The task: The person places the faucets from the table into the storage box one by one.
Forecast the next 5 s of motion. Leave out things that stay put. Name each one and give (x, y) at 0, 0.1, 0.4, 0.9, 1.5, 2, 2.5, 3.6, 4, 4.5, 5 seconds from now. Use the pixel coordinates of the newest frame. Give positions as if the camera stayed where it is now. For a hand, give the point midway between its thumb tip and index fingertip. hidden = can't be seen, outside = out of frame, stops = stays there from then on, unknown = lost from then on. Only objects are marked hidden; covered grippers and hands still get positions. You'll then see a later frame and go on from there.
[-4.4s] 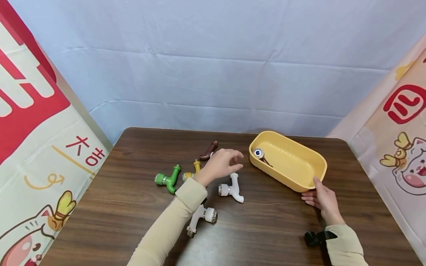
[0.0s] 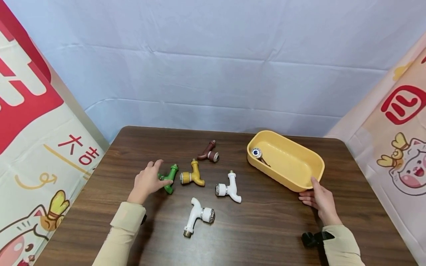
green faucet: (170, 178) (170, 178) (170, 178) (171, 178) (171, 177) (171, 176) (170, 175) (172, 172) (174, 168) (177, 164) (182, 162)
left hand: (172, 170) (172, 170) (172, 173) (175, 178) (175, 179) (174, 176) (174, 174) (178, 169) (181, 167) (185, 163) (188, 160)

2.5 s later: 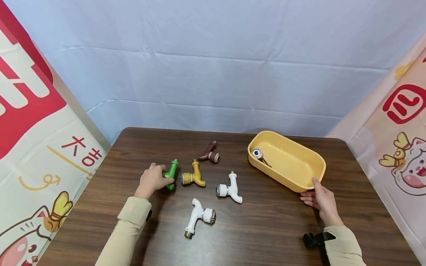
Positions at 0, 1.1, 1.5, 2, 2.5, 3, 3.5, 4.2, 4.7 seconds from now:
green faucet: (170, 174) (173, 169) (175, 167) (178, 163) (182, 160) (187, 158) (191, 156) (195, 154) (200, 152)
left hand: (175, 174) (179, 170) (181, 168) (185, 164) (188, 160) (193, 159) (197, 157) (202, 155) (207, 151)

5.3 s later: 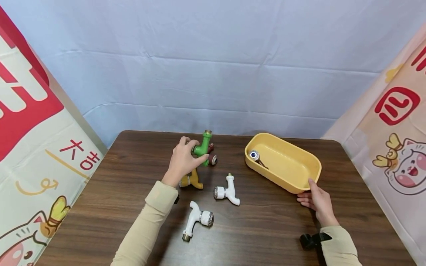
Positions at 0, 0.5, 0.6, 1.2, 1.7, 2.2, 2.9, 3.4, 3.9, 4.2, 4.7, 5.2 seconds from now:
green faucet: (202, 150) (207, 146) (208, 146) (212, 143) (216, 140) (219, 139) (226, 138) (231, 137) (235, 140) (237, 141) (242, 141) (246, 141)
left hand: (209, 150) (213, 147) (214, 146) (219, 142) (222, 141) (226, 140) (232, 139) (236, 138) (241, 141) (243, 142) (248, 142) (252, 142)

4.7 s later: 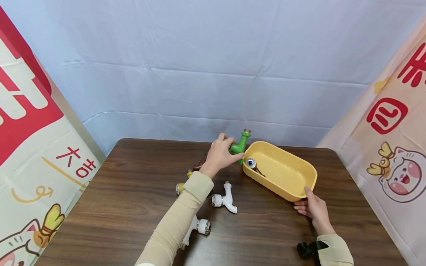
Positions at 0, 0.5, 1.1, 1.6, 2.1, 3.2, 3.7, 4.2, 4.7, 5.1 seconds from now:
green faucet: (240, 148) (244, 148) (248, 150) (252, 150) (255, 150) (264, 153) (268, 155) (272, 156) (269, 155) (268, 157)
left hand: (245, 149) (249, 149) (253, 151) (256, 151) (260, 151) (268, 154) (272, 156) (275, 155) (270, 154) (269, 155)

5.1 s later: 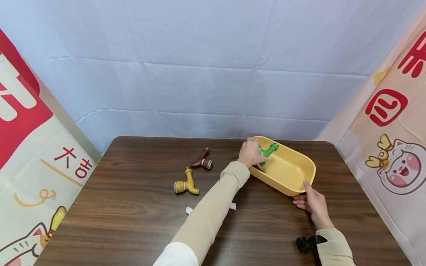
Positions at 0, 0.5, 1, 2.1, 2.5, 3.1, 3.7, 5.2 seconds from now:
left hand: (268, 151) (265, 153) (260, 149) (256, 151) (255, 152) (254, 153) (251, 156) (235, 166)

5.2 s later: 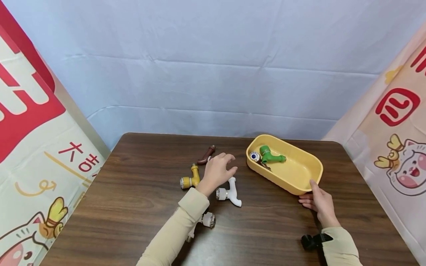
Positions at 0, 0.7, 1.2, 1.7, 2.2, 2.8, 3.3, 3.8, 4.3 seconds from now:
left hand: (241, 164) (229, 167) (221, 172) (209, 172) (201, 176) (197, 181) (195, 183) stops

